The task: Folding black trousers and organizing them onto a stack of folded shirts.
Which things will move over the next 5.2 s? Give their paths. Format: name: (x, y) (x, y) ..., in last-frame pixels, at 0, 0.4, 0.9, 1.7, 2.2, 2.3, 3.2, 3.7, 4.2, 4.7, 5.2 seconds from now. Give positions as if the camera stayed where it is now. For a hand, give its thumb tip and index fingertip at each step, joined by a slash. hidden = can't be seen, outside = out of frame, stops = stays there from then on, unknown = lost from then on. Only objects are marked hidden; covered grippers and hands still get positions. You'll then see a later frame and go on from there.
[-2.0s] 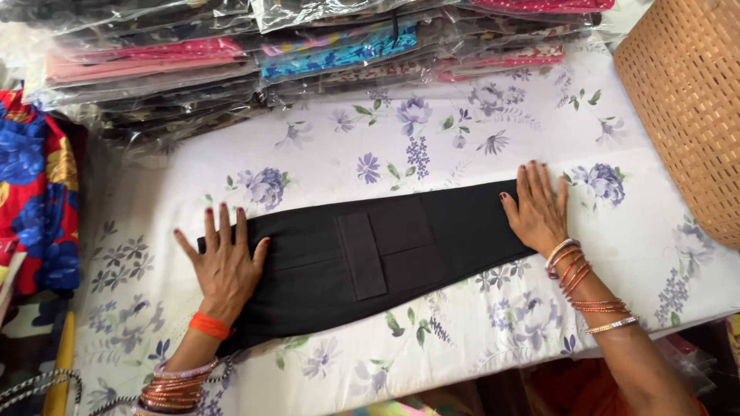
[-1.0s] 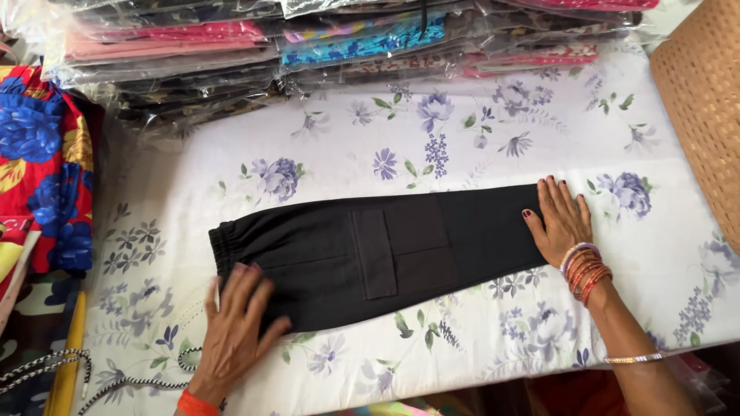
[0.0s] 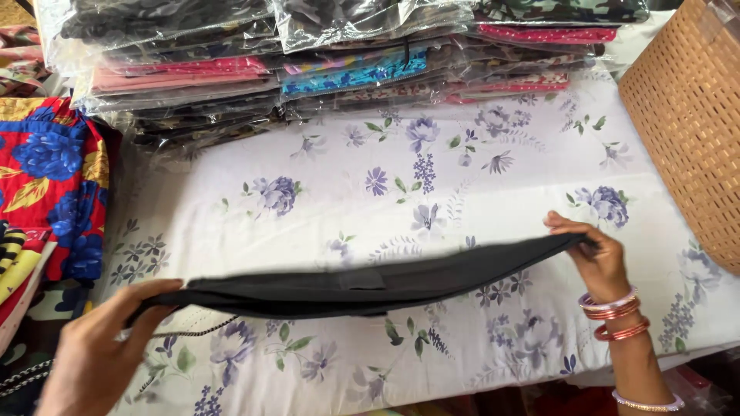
black cargo trousers with drawstring: (365, 287) (376, 264) (380, 262) (380, 262) (380, 262) (380, 262) (380, 262) (381, 256) (380, 257) (374, 260) (371, 255)
left hand: (167, 307)/(171, 279) (234, 233)/(236, 228) (325, 247)/(313, 212) (291, 258)/(274, 224) (325, 298)/(310, 255) (294, 302)/(275, 262) (275, 237)/(260, 206) (254, 228)/(250, 219) (256, 226)/(250, 218) (301, 231)/(298, 213) (422, 323)/(431, 294)
right hand: (557, 246)/(550, 235) (532, 209)/(536, 206) (450, 233)/(461, 197) (512, 222)/(531, 190) (469, 260)/(474, 219) (505, 254)/(516, 217) (505, 203)/(520, 171) (525, 202)/(527, 184) (526, 207)/(528, 193) (507, 199)/(510, 182) (410, 242)/(405, 206)

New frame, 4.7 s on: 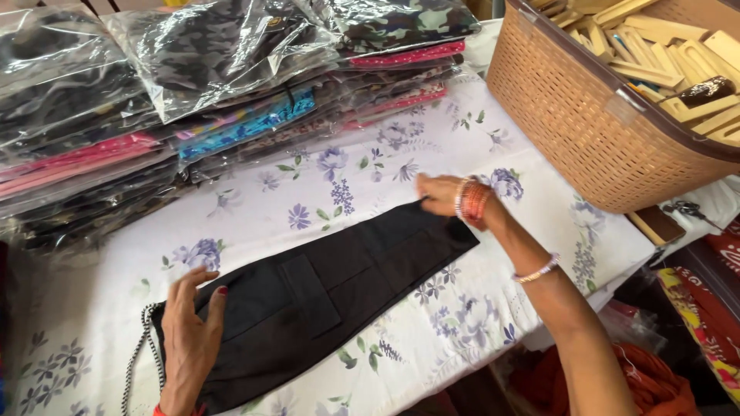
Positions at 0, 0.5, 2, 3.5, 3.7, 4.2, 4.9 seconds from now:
black cargo trousers with drawstring: (314, 297) (303, 294) (309, 311) (294, 298) (296, 306) (299, 306) (287, 294)
left hand: (225, 292)/(217, 275) (361, 344)/(362, 314) (282, 284)/(295, 257) (282, 328)/(276, 319) (233, 300)/(230, 282) (198, 291)/(185, 294) (321, 344)/(315, 312)
right hand: (420, 205)/(418, 189) (337, 270)/(326, 237) (426, 224)/(428, 193) (199, 282)/(172, 265) (213, 272)/(190, 249) (404, 228)/(398, 199) (365, 300)/(346, 264)

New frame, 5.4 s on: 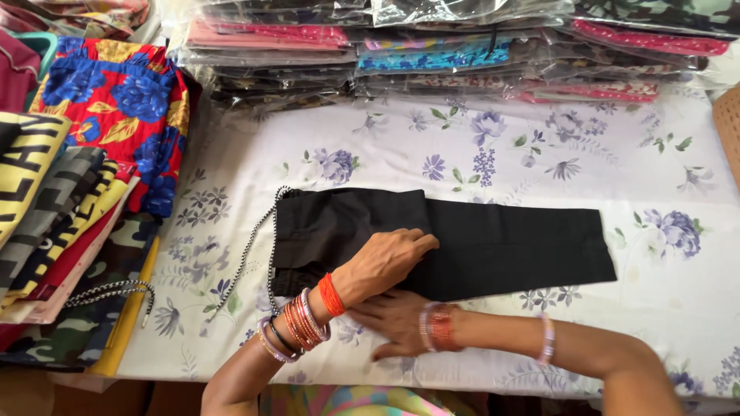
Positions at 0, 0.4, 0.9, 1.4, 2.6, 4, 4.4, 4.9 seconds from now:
black cargo trousers with drawstring: (416, 225) (411, 248) (411, 248) (413, 247) (422, 242) (425, 247) stops
left hand: (418, 256)/(430, 243) (389, 252)/(392, 232) (321, 251)/(292, 220) (290, 226)/(269, 209) (334, 231)/(320, 199) (350, 306)/(351, 303) (351, 304)/(353, 302) (371, 295)/(361, 290)
right hand: (372, 354)/(350, 306) (335, 387)/(308, 351) (563, 246)/(582, 215) (521, 231)/(535, 201) (577, 232)/(582, 219) (611, 269)/(626, 241) (614, 270)/(627, 241) (611, 262)/(625, 234)

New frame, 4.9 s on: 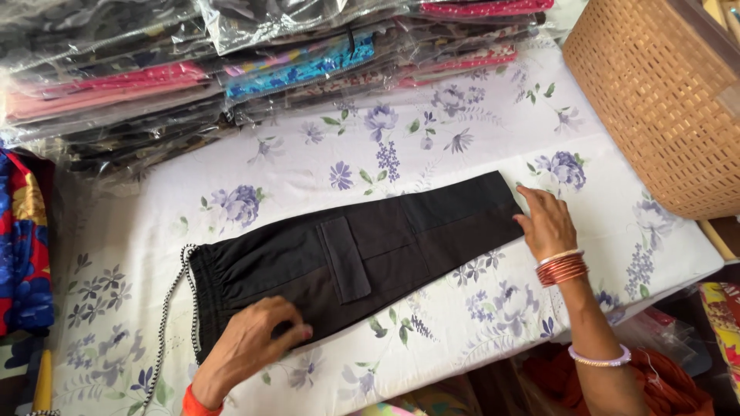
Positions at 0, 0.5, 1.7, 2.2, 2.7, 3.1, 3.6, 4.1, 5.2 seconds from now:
black cargo trousers with drawstring: (353, 259) (353, 259) (353, 259) (353, 259) (357, 252) (351, 255) (305, 273) stops
left hand: (306, 326)/(296, 324) (315, 254)/(294, 217) (251, 267)/(220, 233) (276, 262)/(243, 224) (359, 242)/(368, 220) (388, 221)/(400, 214) (300, 231)/(328, 216) (320, 241)/(308, 214) (331, 279)/(312, 242)
right hand: (516, 214)/(519, 185) (429, 226)/(428, 190) (477, 187)/(488, 153) (481, 200)/(512, 189) (498, 198)/(519, 187) (501, 178)/(500, 165) (384, 222)/(380, 197) (408, 210)/(404, 180) (399, 253)/(400, 208)

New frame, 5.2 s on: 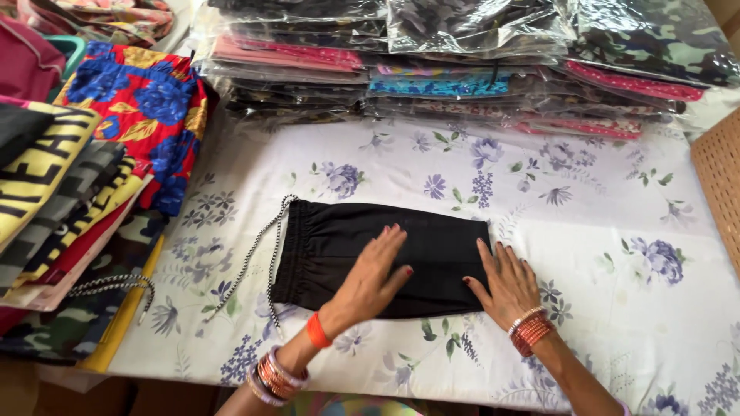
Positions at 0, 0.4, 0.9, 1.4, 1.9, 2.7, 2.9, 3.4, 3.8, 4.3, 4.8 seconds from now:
black cargo trousers with drawstring: (387, 259) (375, 259) (343, 251) (325, 252) (318, 248) (318, 248) (318, 248) (330, 258) (318, 261) (175, 128) (4, 73)
left hand: (409, 273)/(403, 235) (415, 326)/(404, 275) (414, 321)/(375, 265) (358, 301)/(355, 304) (292, 324)/(306, 306) (285, 246)/(263, 230) (301, 248)/(263, 228) (300, 249)/(277, 248) (293, 272)/(276, 235) (236, 168)/(183, 157) (234, 238)/(239, 217)
right hand: (466, 280)/(483, 239) (474, 267)/(494, 229) (420, 243)/(421, 195) (300, 250)/(297, 216) (404, 229)/(402, 218) (339, 274)/(333, 236) (333, 280)/(328, 239) (366, 263)/(364, 224) (357, 251)/(350, 211) (253, 101)/(210, 78) (107, 77)/(73, 46)

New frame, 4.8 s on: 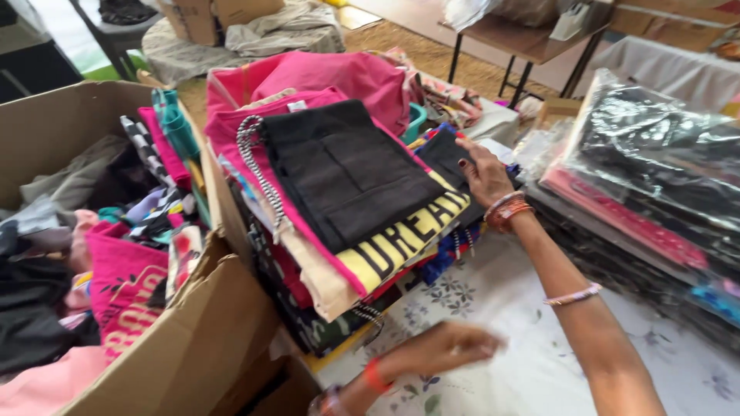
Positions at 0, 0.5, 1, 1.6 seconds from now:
black cargo trousers with drawstring: (453, 164) (444, 183) stops
left hand: (485, 352)/(493, 332) (306, 306)/(281, 289) (312, 298)/(266, 279) (337, 318)/(302, 286)
right hand: (459, 165)/(457, 138) (452, 249)/(448, 251) (389, 261)/(392, 264) (421, 280)/(442, 261)

